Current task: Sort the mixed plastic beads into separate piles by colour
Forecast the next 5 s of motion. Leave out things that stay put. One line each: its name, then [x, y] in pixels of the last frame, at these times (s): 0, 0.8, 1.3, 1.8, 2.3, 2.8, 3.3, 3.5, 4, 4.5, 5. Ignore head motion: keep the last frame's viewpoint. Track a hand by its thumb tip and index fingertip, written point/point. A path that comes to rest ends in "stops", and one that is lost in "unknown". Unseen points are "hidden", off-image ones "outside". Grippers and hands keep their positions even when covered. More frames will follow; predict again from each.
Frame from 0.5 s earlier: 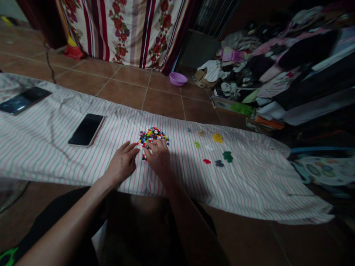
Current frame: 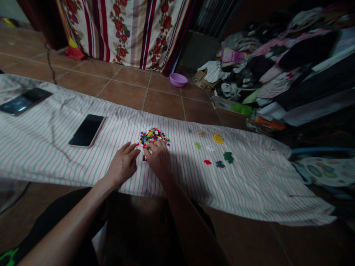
dark grey bead: hidden [155, 146] [167, 147] [183, 151] [220, 157] [226, 166] [226, 168] [225, 168] hidden hidden hidden
left hand: [135, 156]/[140, 151] [135, 156]/[140, 151] [136, 156]/[140, 152] [140, 158]/[141, 153] [138, 158]/[140, 152] [138, 158]/[139, 152] [138, 157]/[139, 152] [138, 158]/[139, 151] [135, 156]/[139, 151] [137, 153]/[137, 157] [137, 148]/[136, 152]
right hand: [145, 148]/[146, 148] [156, 146]/[155, 145] [168, 149]/[167, 147] [184, 152]/[184, 150] [220, 159]/[219, 156] [229, 171]/[227, 167] [227, 172]/[226, 168] [226, 172]/[227, 169] [205, 157]/[203, 153] [160, 146]/[154, 145] [147, 139]/[143, 137]

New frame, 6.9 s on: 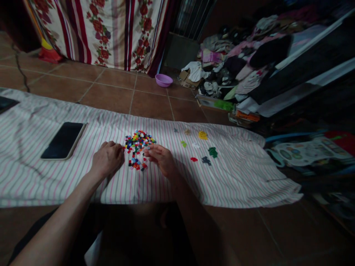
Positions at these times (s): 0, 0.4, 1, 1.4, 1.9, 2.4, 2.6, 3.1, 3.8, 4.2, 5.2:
light grey bead: [145, 150] [145, 149] [168, 136] [178, 130] [176, 130] [176, 130] hidden hidden hidden hidden hidden
grey-blue bead: hidden hidden hidden hidden hidden hidden hidden [152, 141] [166, 136] [182, 139] [185, 137]
left hand: [122, 149]/[121, 152] [122, 149]/[121, 153] [122, 149]/[121, 152] [123, 149]/[122, 153] [122, 149]/[122, 153] [122, 149]/[122, 153] [122, 149]/[122, 153] [128, 146]/[129, 146] [140, 146]/[138, 146] [139, 146]/[137, 147] [135, 144]/[133, 145]

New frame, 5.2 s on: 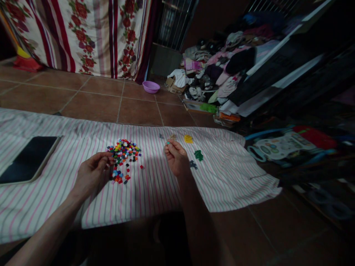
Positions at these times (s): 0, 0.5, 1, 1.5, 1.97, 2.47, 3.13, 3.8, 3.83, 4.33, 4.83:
grey-blue bead: [168, 143] [169, 144] [170, 145] [166, 144] [160, 145] [155, 151] [151, 153] [166, 140] [166, 139] [164, 137] [163, 137]
left hand: [113, 155]/[113, 156] [113, 157]/[113, 156] [111, 156]/[112, 156] [111, 156]/[112, 156] [126, 158]/[125, 157] [146, 166]/[155, 153] [144, 166]/[151, 158] [118, 154]/[113, 160] [117, 154]/[112, 160] [100, 155]/[98, 159] [97, 158]/[97, 162]
right hand: [168, 145]/[169, 142] [167, 146]/[169, 142] [171, 144]/[172, 142] [167, 144]/[169, 142] [161, 145]/[162, 143] [156, 150]/[156, 148] [152, 152]/[152, 151] unknown

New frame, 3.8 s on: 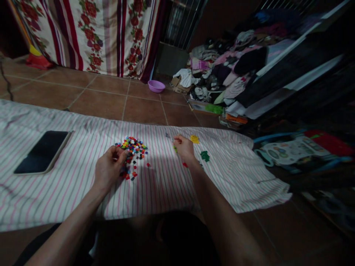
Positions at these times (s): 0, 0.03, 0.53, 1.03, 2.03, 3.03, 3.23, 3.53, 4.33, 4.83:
red bead: [149, 165] [149, 165] [149, 165] [149, 165] [146, 164] [144, 167] [144, 166] [149, 165] [193, 166] [188, 168]
left hand: [127, 151]/[122, 157] [126, 151]/[121, 157] [109, 151]/[107, 155] [106, 154]/[105, 158] [108, 160]/[110, 160] [120, 164]/[121, 164] [121, 163]/[122, 162] [121, 162]/[122, 162] [117, 165]/[115, 166] [115, 164]/[114, 167]

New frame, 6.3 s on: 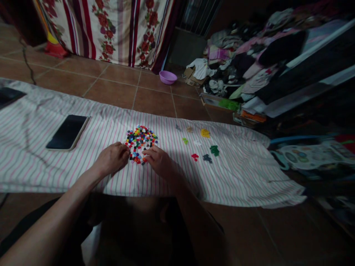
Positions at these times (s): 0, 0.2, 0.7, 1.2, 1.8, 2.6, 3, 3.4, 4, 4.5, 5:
left hand: [128, 151]/[128, 154] [128, 146]/[131, 146] [141, 146]/[143, 138] [134, 153]/[138, 146] [130, 155]/[133, 144] [135, 147]/[138, 139] [139, 142]/[142, 136] [144, 140]/[145, 133] [141, 143]/[143, 136] [133, 146]/[137, 137] [130, 148]/[133, 141]
right hand: [146, 156]/[142, 156] [146, 155]/[143, 157] [148, 155]/[145, 157] [148, 156]/[146, 157] [148, 156]/[148, 157] [149, 156]/[149, 158] [149, 157]/[148, 158] [150, 157]/[149, 157] [149, 157]/[148, 158] [152, 157]/[149, 158] [155, 159]/[154, 160]

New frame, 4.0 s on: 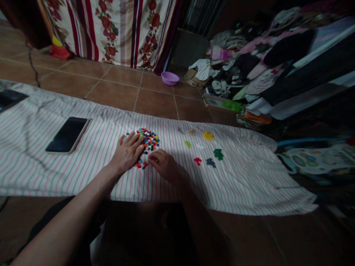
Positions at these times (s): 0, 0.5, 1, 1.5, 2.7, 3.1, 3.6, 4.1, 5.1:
left hand: [141, 146]/[143, 139] [133, 149]/[138, 140] [130, 152]/[133, 144] [131, 149]/[134, 143] [130, 150]/[131, 142] [129, 150]/[130, 143] [129, 152]/[130, 144] [134, 173]/[131, 147] [133, 145]/[131, 135]
right hand: [150, 160]/[149, 162] [152, 161]/[149, 161] [155, 162]/[154, 164] [166, 166]/[163, 167] [203, 166]/[200, 165] [202, 166]/[198, 163] [200, 161]/[198, 161] [159, 164]/[155, 163] [156, 138]/[152, 136]

